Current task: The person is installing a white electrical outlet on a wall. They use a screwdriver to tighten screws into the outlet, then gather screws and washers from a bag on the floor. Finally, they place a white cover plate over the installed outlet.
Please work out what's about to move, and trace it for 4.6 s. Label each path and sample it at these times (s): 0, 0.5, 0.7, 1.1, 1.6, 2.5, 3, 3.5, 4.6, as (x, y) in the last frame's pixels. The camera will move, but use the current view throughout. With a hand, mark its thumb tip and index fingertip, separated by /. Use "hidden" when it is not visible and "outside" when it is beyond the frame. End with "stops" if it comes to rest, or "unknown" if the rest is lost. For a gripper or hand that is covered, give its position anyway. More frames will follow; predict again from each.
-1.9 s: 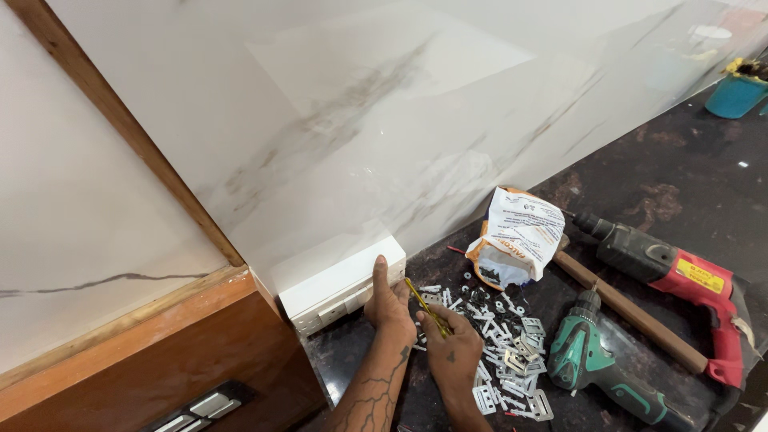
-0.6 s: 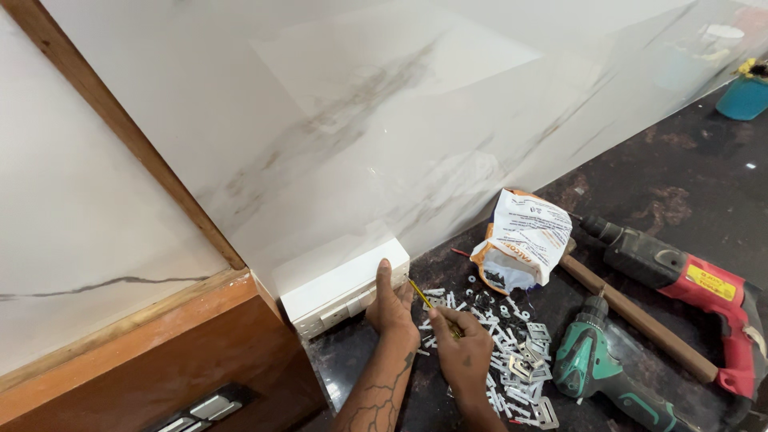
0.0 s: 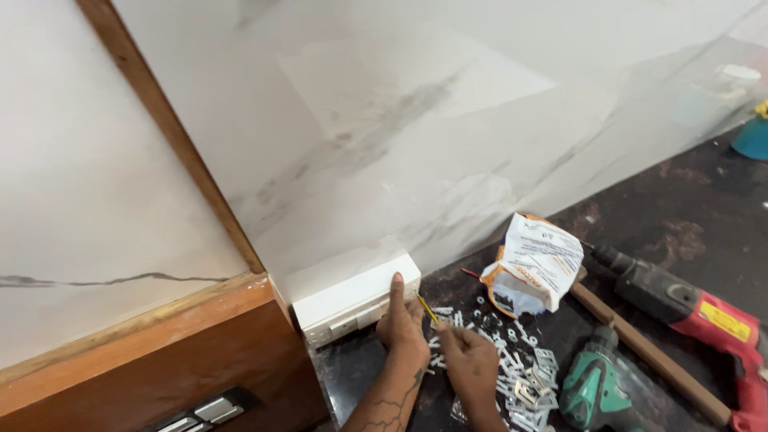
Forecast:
yellow screwdriver: (434, 319) (435, 319) (435, 319) (435, 322) (433, 324) (435, 335) (434, 327) (431, 319) (434, 319)
left hand: (398, 281)/(402, 291) (404, 280)/(408, 294) (403, 281)/(406, 295) (403, 283)/(406, 297) (401, 281)/(404, 297) (413, 304)/(424, 303) (417, 301)/(426, 304) (418, 298)/(426, 303) (397, 275)/(401, 297)

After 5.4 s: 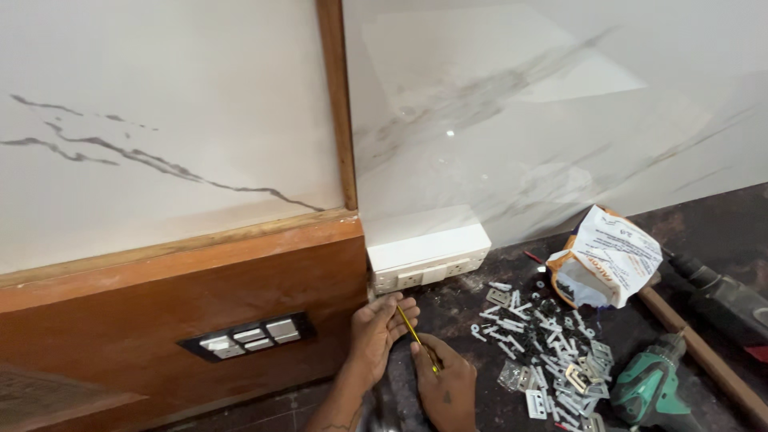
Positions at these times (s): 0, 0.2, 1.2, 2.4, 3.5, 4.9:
yellow screwdriver: (416, 338) (404, 337) (392, 325) (491, 393) (530, 403) (530, 403)
left hand: (391, 299)/(403, 298) (382, 299)/(391, 294) (376, 294)/(386, 291) (405, 263)/(404, 267) (542, 353)/(551, 302) (573, 324)/(570, 341)
right hand: (415, 345)/(421, 339) (399, 339)/(405, 332) (385, 338)/(393, 327) (497, 420)/(507, 403) (601, 414)/(593, 325) (553, 380)/(569, 323)

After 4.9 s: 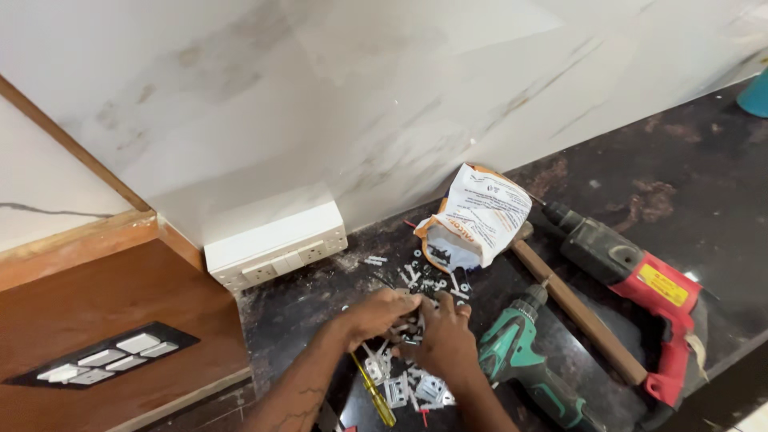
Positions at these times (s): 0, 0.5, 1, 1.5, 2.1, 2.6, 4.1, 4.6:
white and orange plastic bag: (474, 220) (474, 220) (477, 219) (469, 224) (471, 230) (472, 229) (479, 188) (464, 209)
bunch of screws, washers, wall plugs and brackets: (408, 336) (423, 317) (428, 295) (470, 255) (454, 335) (454, 335) (454, 335) (420, 325)
left hand: (415, 297)/(421, 312) (436, 261)/(420, 272) (433, 237)/(424, 247) (431, 263)/(426, 260) (438, 276)/(421, 255) (438, 275)/(424, 256) (430, 196)/(417, 168) (386, 284)/(397, 252)
right hand: (397, 357)/(419, 294) (405, 350)/(429, 294) (425, 332)/(424, 300) (458, 270)/(457, 272) (462, 272)/(459, 249) (458, 276)/(459, 255) (518, 181)/(521, 167) (448, 279)/(435, 244)

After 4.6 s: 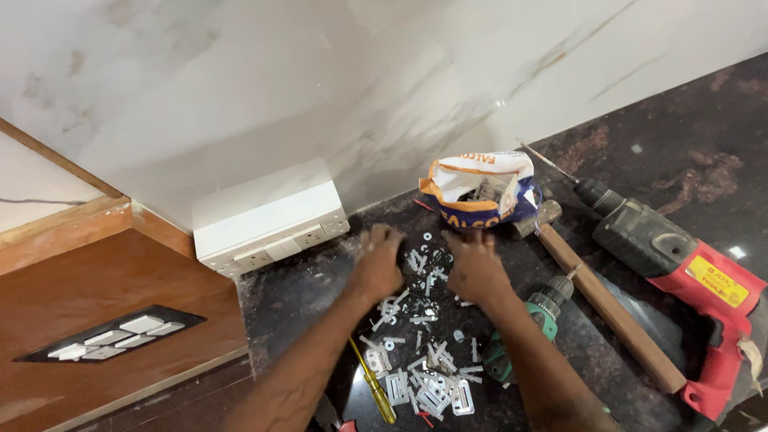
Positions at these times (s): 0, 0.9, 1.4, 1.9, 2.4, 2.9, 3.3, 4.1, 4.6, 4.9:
white and orange plastic bag: (482, 190) (482, 190) (482, 190) (482, 190) (482, 190) (468, 210) (467, 208) (484, 195) (448, 242) (448, 226)
bunch of screws, washers, wall plugs and brackets: (422, 324) (421, 333) (428, 327) (434, 312) (479, 176) (420, 364) stops
left hand: (389, 272)/(403, 236) (384, 314)/(396, 279) (413, 349)/(413, 299) (438, 336)/(434, 310) (460, 197)/(457, 191) (446, 204)/(448, 206) (429, 202)/(403, 184) (389, 199)/(392, 196) (361, 306)/(360, 278) (363, 309)/(367, 288)
right hand: (459, 268)/(445, 228) (465, 320)/(460, 262) (445, 342)/(426, 296) (437, 336)/(429, 308) (488, 215)/(482, 206) (494, 208)/(499, 177) (499, 209)/(507, 200) (515, 207)/(524, 218) (422, 281)/(438, 299) (436, 270)/(443, 274)

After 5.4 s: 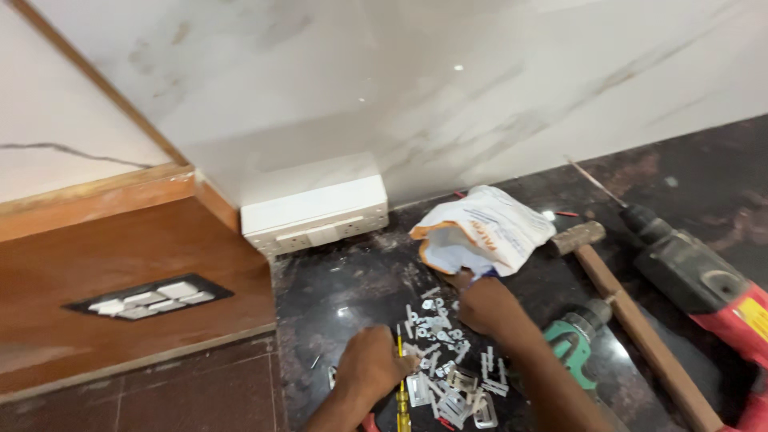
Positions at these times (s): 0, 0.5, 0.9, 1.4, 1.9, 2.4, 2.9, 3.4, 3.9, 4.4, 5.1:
yellow screwdriver: (402, 386) (402, 386) (402, 386) (402, 386) (402, 386) (402, 386) (367, 347) (339, 315) (330, 327) stops
bunch of screws, washers, wall plugs and brackets: (448, 364) (445, 370) (444, 368) (429, 366) (431, 362) (426, 359) (424, 360) (424, 360) (426, 357) (435, 354) (460, 290)
left hand: (415, 361)/(387, 355) (381, 335)/(375, 336) (363, 300)/(357, 302) (324, 364)/(317, 348) (376, 338)/(375, 327) (370, 392)/(346, 375) (381, 319)/(366, 327) (345, 318)/(329, 313) (409, 410)/(374, 328) (434, 378)/(425, 330) (459, 316)/(455, 291)
right hand: (463, 298)/(450, 280) (412, 302)/(417, 284) (469, 373)/(461, 317) (455, 401)/(447, 313) outside/(475, 357) (427, 396)/(444, 363) outside/(483, 390) (442, 429)/(481, 334) (448, 403)/(468, 314) (441, 381)/(442, 329) (460, 313)/(460, 278)

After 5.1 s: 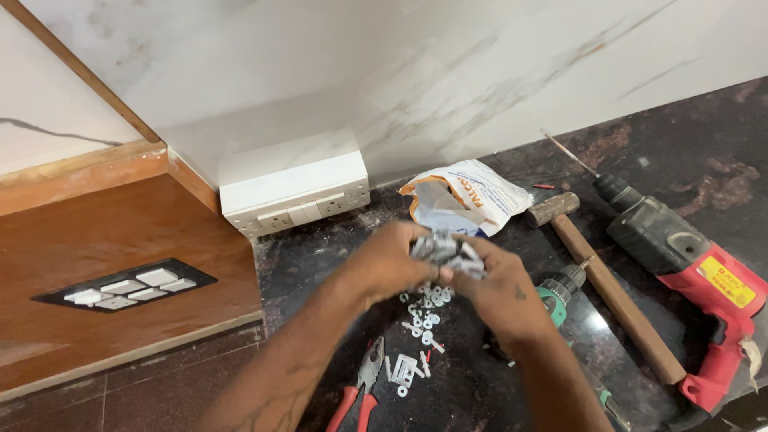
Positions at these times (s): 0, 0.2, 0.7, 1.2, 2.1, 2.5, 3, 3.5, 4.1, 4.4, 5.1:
white and orange plastic bag: (466, 199) (466, 199) (466, 185) (473, 195) (489, 168) (460, 228) stops
bunch of screws, washers, wall plugs and brackets: (444, 254) (448, 209) (466, 193) (419, 326) (419, 326) (419, 326) (419, 326) (419, 326) (416, 324) (416, 323) (448, 263)
left hand: (444, 280)/(439, 257) (443, 222)/(442, 216) (445, 200)/(442, 178) (454, 180)/(454, 166) (435, 165)/(423, 149) (380, 281)/(391, 243) (399, 361)/(380, 294) (374, 377)/(358, 318) (390, 355)/(388, 298) (415, 340)/(405, 309) (456, 274)/(450, 252)
right hand: (445, 277)/(443, 245) (452, 223)/(445, 214) (480, 210)/(469, 184) (505, 197)/(516, 175) (534, 196)/(545, 177) (472, 281)/(462, 245) (459, 370)/(457, 292) (401, 397)/(413, 324) (434, 363)/(440, 289) (424, 338)/(421, 310) (456, 276)/(456, 260)

